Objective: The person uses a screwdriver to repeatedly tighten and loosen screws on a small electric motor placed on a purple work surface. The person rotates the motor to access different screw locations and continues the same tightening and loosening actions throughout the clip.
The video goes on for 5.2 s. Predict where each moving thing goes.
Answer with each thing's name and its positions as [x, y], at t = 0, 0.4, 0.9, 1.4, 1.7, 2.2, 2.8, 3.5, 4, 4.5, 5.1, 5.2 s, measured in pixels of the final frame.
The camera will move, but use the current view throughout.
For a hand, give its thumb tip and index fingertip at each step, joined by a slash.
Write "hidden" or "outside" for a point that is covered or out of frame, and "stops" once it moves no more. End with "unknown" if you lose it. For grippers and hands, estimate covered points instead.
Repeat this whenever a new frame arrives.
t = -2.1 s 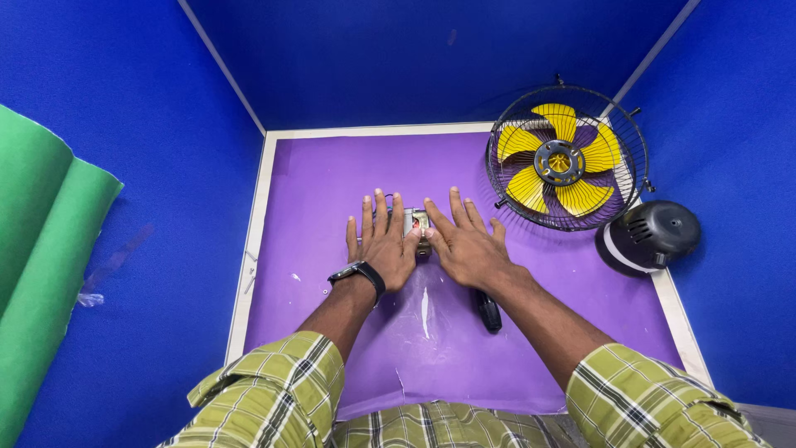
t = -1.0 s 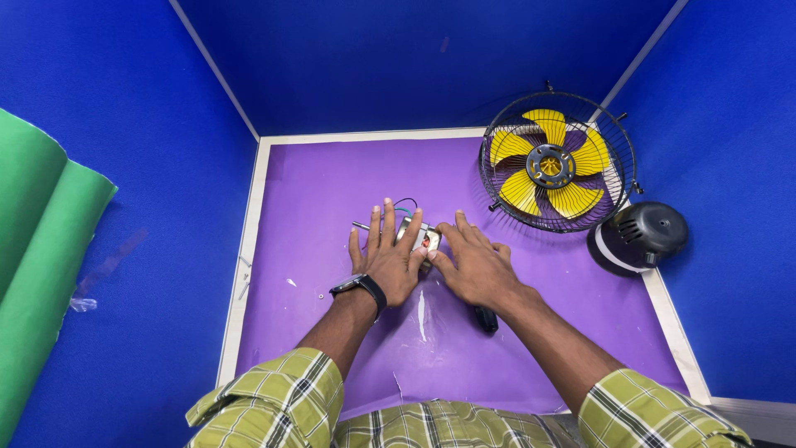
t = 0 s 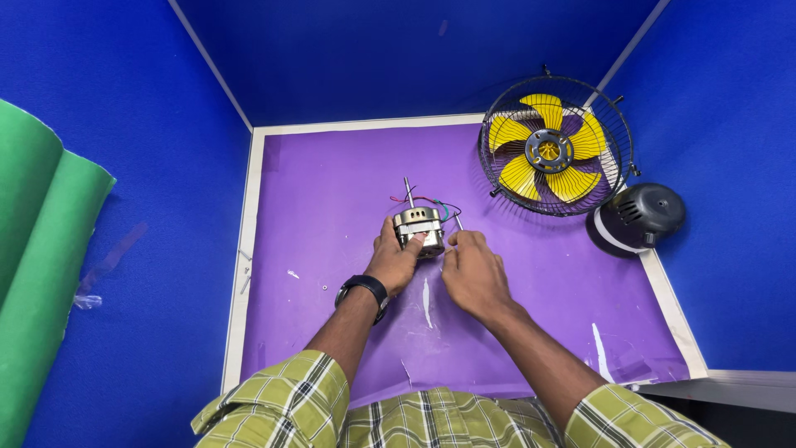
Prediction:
small metal electric motor: [419, 231] [421, 231] [418, 230] [420, 234] [418, 232] [409, 230] [419, 232] [396, 237] [395, 241] [395, 240] [398, 246] [399, 246]
black-handled screwdriver: [471, 271] [475, 260] [474, 265] [462, 251] [455, 245] [444, 240] [450, 228] [425, 230] [429, 231] [431, 237] [456, 237] [456, 239]
left hand: [422, 236]/[385, 217] [416, 231]/[394, 218] [413, 229]/[392, 223] [441, 255]/[397, 232] [433, 245]/[397, 230] [412, 228]/[373, 217] [429, 236]/[377, 219] [416, 234]/[365, 216] [418, 248]/[376, 223] [406, 233]/[368, 215] [411, 254]/[391, 238] [411, 259]/[390, 237]
right hand: [447, 250]/[454, 239] [468, 267]/[481, 253] [465, 270]/[482, 259] [462, 238]/[458, 235] [451, 237]/[447, 229] [438, 255]/[439, 224] [445, 240]/[446, 211] [423, 247]/[418, 212] [427, 250]/[424, 216] [427, 255]/[425, 223] [433, 239]/[432, 233] [430, 238]/[430, 233]

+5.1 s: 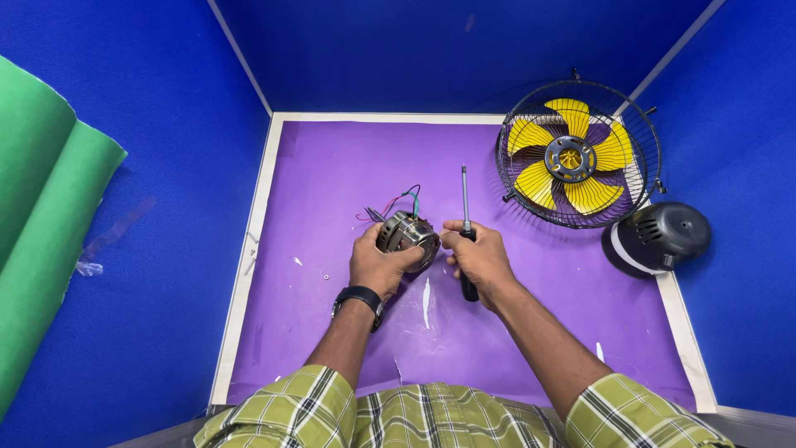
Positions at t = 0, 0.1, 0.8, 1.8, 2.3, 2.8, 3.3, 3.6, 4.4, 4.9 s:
small metal electric motor: [408, 240] [408, 240] [400, 242] [385, 244] [389, 228] [396, 229] [387, 231] [371, 229] [377, 234] [378, 237]
black-handled screwdriver: [468, 236] [467, 238] [460, 249] [450, 241] [443, 252] [444, 258] [439, 241] [430, 235] stops
left hand: [420, 249]/[402, 232] [420, 254]/[400, 230] [414, 236]/[359, 230] [387, 248]/[365, 212] [416, 234]/[378, 209] [418, 235]/[387, 203] [394, 221]/[371, 201] [365, 216]/[351, 205] [378, 234]/[359, 208] [390, 231]/[366, 210]
right hand: [444, 236]/[443, 230] [441, 235]/[441, 230] [436, 253]/[431, 247] [429, 244]/[434, 232] [426, 259]/[421, 260] [424, 270]/[420, 265] [431, 249]/[432, 231] [423, 246]/[421, 221] [421, 244]/[414, 232] [427, 243]/[415, 231]

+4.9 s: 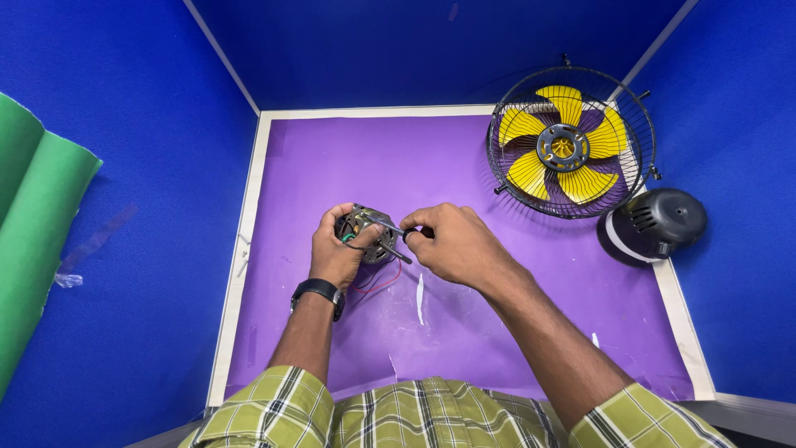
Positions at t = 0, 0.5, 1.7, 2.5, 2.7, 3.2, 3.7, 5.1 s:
black-handled screwdriver: [412, 234] [406, 237] [424, 242] [423, 246] [421, 241] [427, 254] [425, 245] [402, 233]
right hand: [414, 238]/[402, 227] [411, 240]/[433, 266] [445, 234]/[431, 246] [429, 239]/[424, 257] [424, 248]/[424, 255] [444, 237]/[435, 273] [442, 245]/[434, 264] [411, 239]/[418, 258]

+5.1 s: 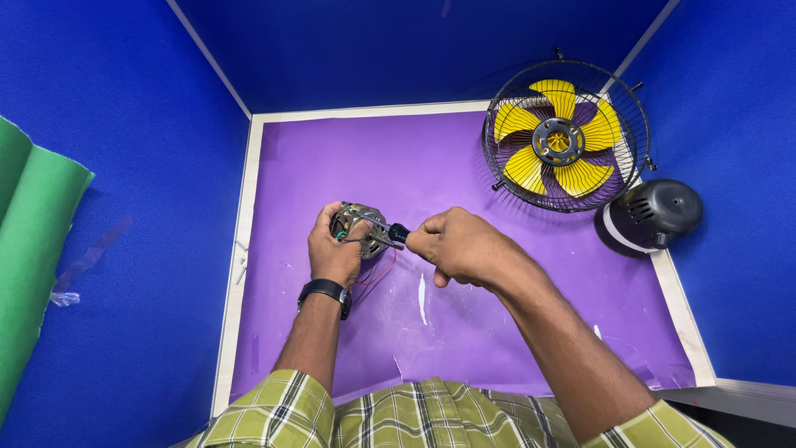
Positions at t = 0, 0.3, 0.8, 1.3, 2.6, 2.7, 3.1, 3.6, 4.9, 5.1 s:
black-handled screwdriver: [402, 234] [410, 227] [409, 236] [412, 239] [409, 250] [410, 250] [411, 245] [404, 254] [410, 245] [416, 239]
right hand: [411, 239]/[419, 258] [431, 214]/[424, 237] [419, 236]/[417, 253] [420, 240]/[420, 258] [430, 246]/[418, 265] [426, 256]/[412, 263] [418, 274]/[420, 247] [395, 248]/[404, 276] [403, 255]/[420, 255] [412, 239]/[437, 261]

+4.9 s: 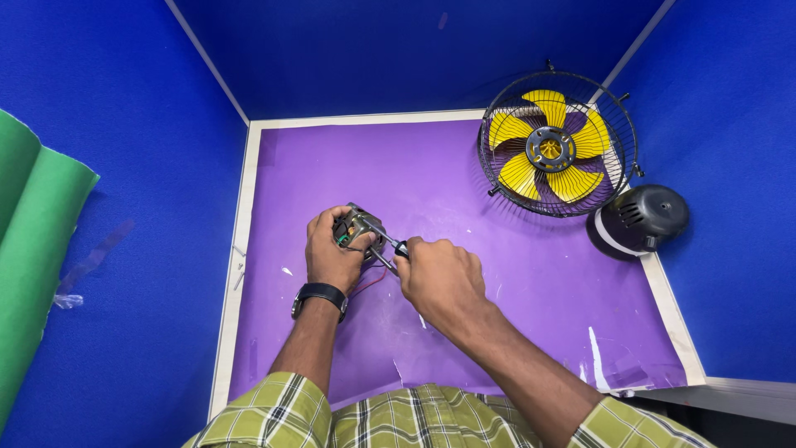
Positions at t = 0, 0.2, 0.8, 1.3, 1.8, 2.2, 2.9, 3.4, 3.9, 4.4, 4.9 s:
black-handled screwdriver: [404, 250] [410, 244] [406, 258] [408, 266] [415, 264] [415, 265] [418, 257] [409, 263] [414, 248] [416, 257] [410, 251]
right hand: [398, 261]/[414, 260] [406, 245]/[431, 266] [400, 271]/[417, 269] [397, 262]/[411, 279] [388, 260]/[412, 287] [415, 252]/[410, 283] [402, 271]/[416, 281] [406, 253]/[405, 283] [401, 253]/[435, 271] [416, 241]/[409, 266] [398, 261]/[421, 268]

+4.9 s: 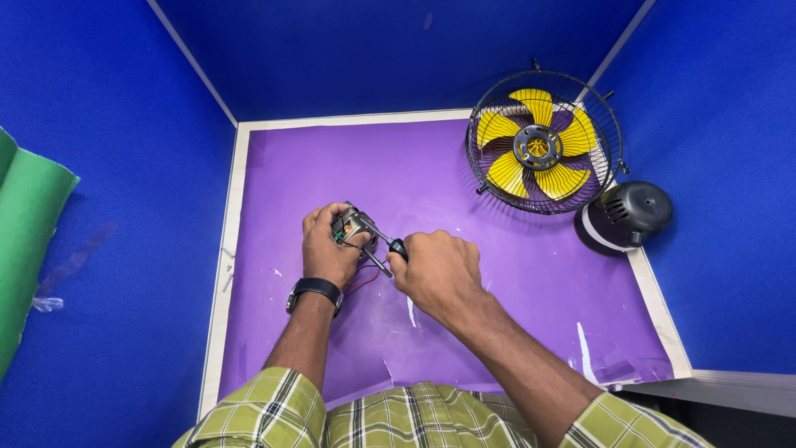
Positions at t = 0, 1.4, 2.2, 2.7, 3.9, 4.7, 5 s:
right hand: [389, 258]/[413, 266] [388, 260]/[419, 274] [400, 261]/[398, 275] [404, 259]/[417, 260] [401, 255]/[410, 264] [402, 241]/[392, 264] [398, 255]/[410, 268]

